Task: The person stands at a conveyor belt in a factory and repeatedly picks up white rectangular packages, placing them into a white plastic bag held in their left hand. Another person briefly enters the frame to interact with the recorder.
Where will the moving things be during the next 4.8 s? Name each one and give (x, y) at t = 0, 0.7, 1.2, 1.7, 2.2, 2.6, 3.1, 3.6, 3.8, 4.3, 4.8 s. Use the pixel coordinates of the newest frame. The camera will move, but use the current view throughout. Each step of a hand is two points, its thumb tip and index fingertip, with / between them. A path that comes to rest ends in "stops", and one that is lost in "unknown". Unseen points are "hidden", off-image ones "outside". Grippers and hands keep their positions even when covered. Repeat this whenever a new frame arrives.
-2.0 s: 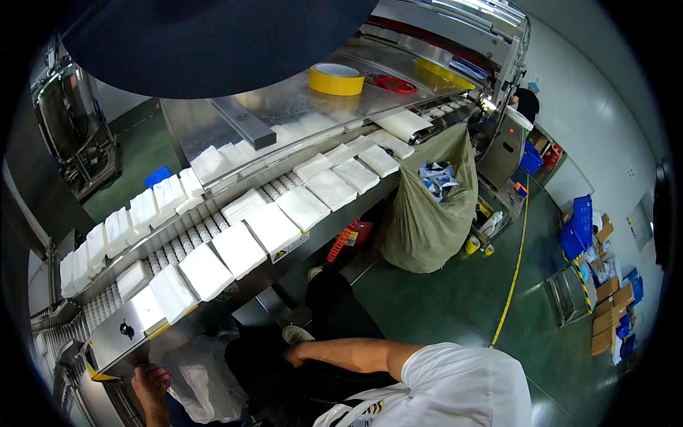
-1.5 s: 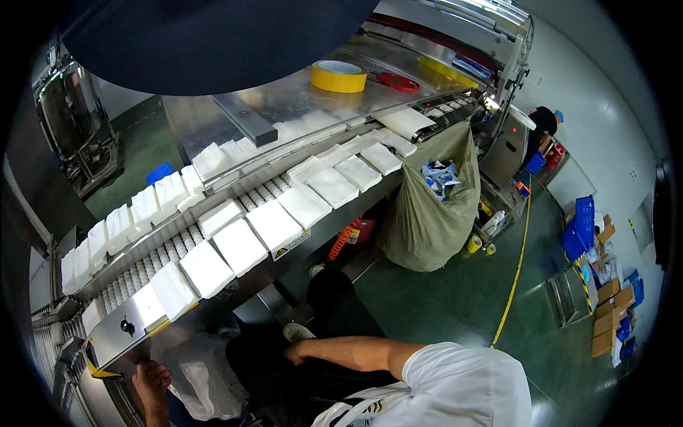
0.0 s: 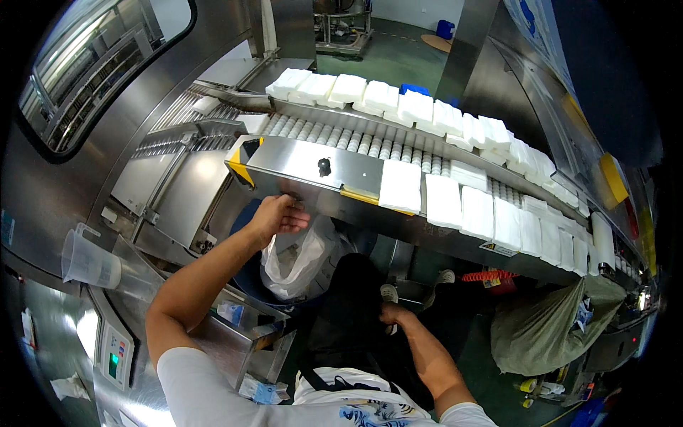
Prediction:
left hand: (291, 201)/(302, 209) (291, 201)/(300, 209) (290, 201)/(300, 207) (286, 198)/(296, 206) (287, 190)/(291, 203) (282, 195)/(286, 203) (281, 194)/(282, 204) (287, 195)/(293, 205) stops
right hand: (379, 316)/(379, 312) (378, 316)/(379, 314) (379, 317)/(381, 315) (377, 316)/(376, 313) (371, 315)/(371, 313) (365, 314)/(366, 313) (365, 317)/(366, 314) (367, 315)/(369, 313) stops

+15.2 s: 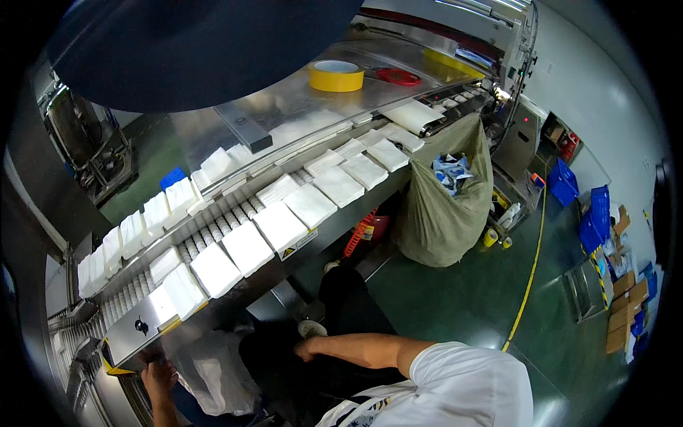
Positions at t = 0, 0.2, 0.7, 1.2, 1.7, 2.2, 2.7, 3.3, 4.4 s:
right hand: (307, 359)/(305, 356) (305, 360)/(303, 356) (310, 358)/(307, 354) (304, 361)/(305, 359) (309, 360)/(309, 357) (309, 358)/(308, 356) (312, 354)/(312, 349) (315, 350)/(315, 347) (317, 350)/(316, 347)

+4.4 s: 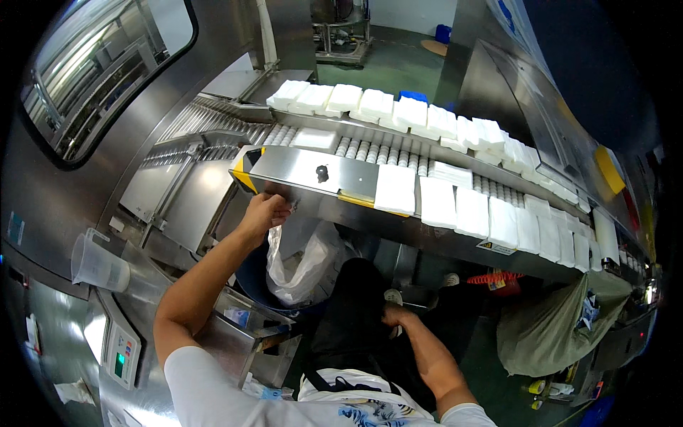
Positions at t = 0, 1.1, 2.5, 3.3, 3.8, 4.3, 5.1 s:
right hand: (384, 320)/(385, 316) (376, 319)/(376, 316) (371, 319)/(371, 315) (372, 318)/(372, 315) (374, 319)/(375, 317) (371, 317)/(372, 317) (377, 321)/(370, 309)

